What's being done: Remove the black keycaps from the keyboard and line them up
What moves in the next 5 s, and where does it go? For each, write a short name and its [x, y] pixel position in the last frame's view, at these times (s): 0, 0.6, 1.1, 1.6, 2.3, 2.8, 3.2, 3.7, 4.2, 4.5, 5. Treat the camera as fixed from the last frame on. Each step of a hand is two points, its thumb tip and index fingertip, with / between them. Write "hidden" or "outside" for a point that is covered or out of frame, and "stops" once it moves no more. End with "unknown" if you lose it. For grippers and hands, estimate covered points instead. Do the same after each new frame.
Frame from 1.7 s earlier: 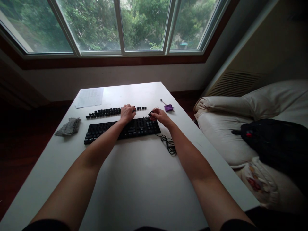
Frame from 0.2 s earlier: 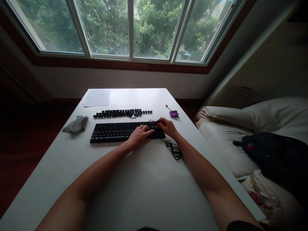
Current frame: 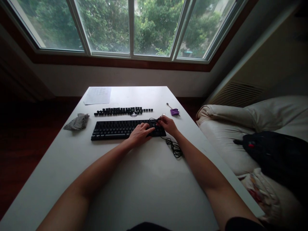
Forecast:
wire keycap puller with black handle: [159, 120] [157, 121] [154, 124] [160, 122] [153, 125] [154, 125] [150, 114] [145, 112] [145, 112] [149, 108] [159, 114]
black keycap: hidden hidden hidden hidden [149, 126] [150, 125] [148, 115] [143, 113] stops
left hand: [151, 137]/[155, 129] [148, 130]/[149, 124] [147, 129]/[148, 126] [146, 129]/[148, 128] [149, 128]/[150, 127] [147, 128]/[148, 126] [147, 132]/[147, 128] [147, 131]/[146, 128] [148, 132]/[147, 128] [150, 135]/[147, 128] [150, 135]/[147, 128]
right hand: [158, 121]/[159, 121] [155, 123]/[156, 122] [153, 125]/[154, 123] [161, 119]/[160, 119] [152, 127]/[151, 125] [152, 127]/[152, 124] [150, 117]/[150, 114] [145, 114]/[145, 111] [144, 113]/[145, 110] [150, 110]/[148, 111] [157, 118]/[157, 116]

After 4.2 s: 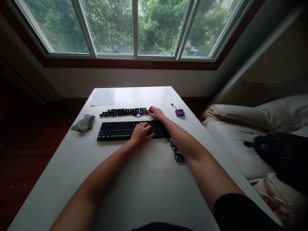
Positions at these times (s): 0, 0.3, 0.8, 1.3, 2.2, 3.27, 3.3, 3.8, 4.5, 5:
wire keycap puller with black handle: [150, 113] [155, 109] [164, 115] [162, 116] [164, 121] [165, 120] [165, 121] [159, 124] [160, 123] [162, 124]
right hand: [149, 114]/[150, 111] [155, 111]/[154, 112] [163, 119]/[162, 117] [162, 119]/[160, 118] [163, 124]/[163, 124] [165, 124]/[164, 123] [164, 124]/[163, 123] [156, 129]/[155, 127] [159, 126]/[159, 125] [163, 128]/[163, 126]

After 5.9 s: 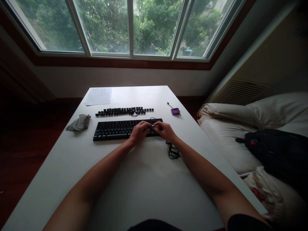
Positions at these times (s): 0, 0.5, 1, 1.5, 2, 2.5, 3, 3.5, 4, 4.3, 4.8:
wire keycap puller with black handle: [154, 126] [154, 127] [155, 119] [149, 111] [149, 111] [150, 106] [161, 114] [161, 115] [161, 118] [163, 119] [166, 118]
black keycap: [151, 127] [151, 127] [154, 119] [148, 112] stops
right hand: [154, 129]/[154, 127] [153, 129]/[153, 127] [155, 121]/[155, 119] [149, 113]/[150, 112] [148, 114]/[148, 111] [150, 108]/[150, 109] [161, 115]/[159, 114] [160, 115]/[160, 115] [159, 120]/[159, 120] [163, 119]/[163, 119] [168, 117]/[167, 117]

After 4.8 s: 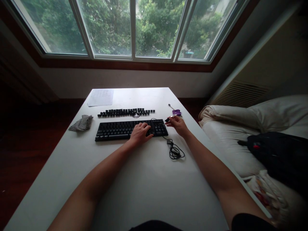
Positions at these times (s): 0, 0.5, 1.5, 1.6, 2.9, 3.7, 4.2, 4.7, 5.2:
wire keycap puller with black handle: [168, 119] [160, 123] [158, 127] [157, 127] [164, 124] [164, 124] [164, 124] [155, 130] [153, 131]
left hand: [152, 135]/[151, 128] [151, 132]/[152, 128] [149, 130]/[153, 128] [149, 130]/[153, 128] [149, 132]/[153, 128] [148, 132]/[156, 130] [146, 131]/[151, 127] [145, 129]/[147, 127] [145, 129]/[147, 128]
right hand: [169, 119]/[169, 119] [160, 126]/[158, 124] [159, 129]/[157, 127] [159, 128]/[157, 126] [166, 122]/[165, 123] [164, 123]/[163, 125] [164, 123]/[163, 125] [154, 133]/[152, 129] [153, 133]/[151, 130]

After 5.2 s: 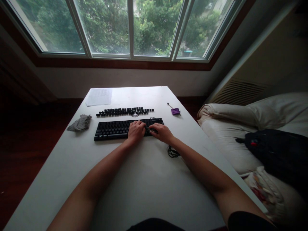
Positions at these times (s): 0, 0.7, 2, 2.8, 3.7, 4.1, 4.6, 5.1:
wire keycap puller with black handle: [152, 130] [150, 130] [151, 112] [155, 117] [168, 116] [169, 118] [169, 119] [167, 120]
black keycap: [148, 131] [146, 131] [150, 113] stops
left hand: [144, 128]/[146, 127] [144, 128]/[146, 127] [144, 128]/[146, 127] [145, 128]/[146, 127] [152, 134]/[153, 129] stops
right hand: [152, 132]/[149, 129] [149, 132]/[148, 129] [151, 113]/[151, 111] [158, 118]/[155, 116] [169, 114]/[169, 116] [170, 115]/[170, 117] [172, 118]/[171, 120] [169, 119]/[168, 120]

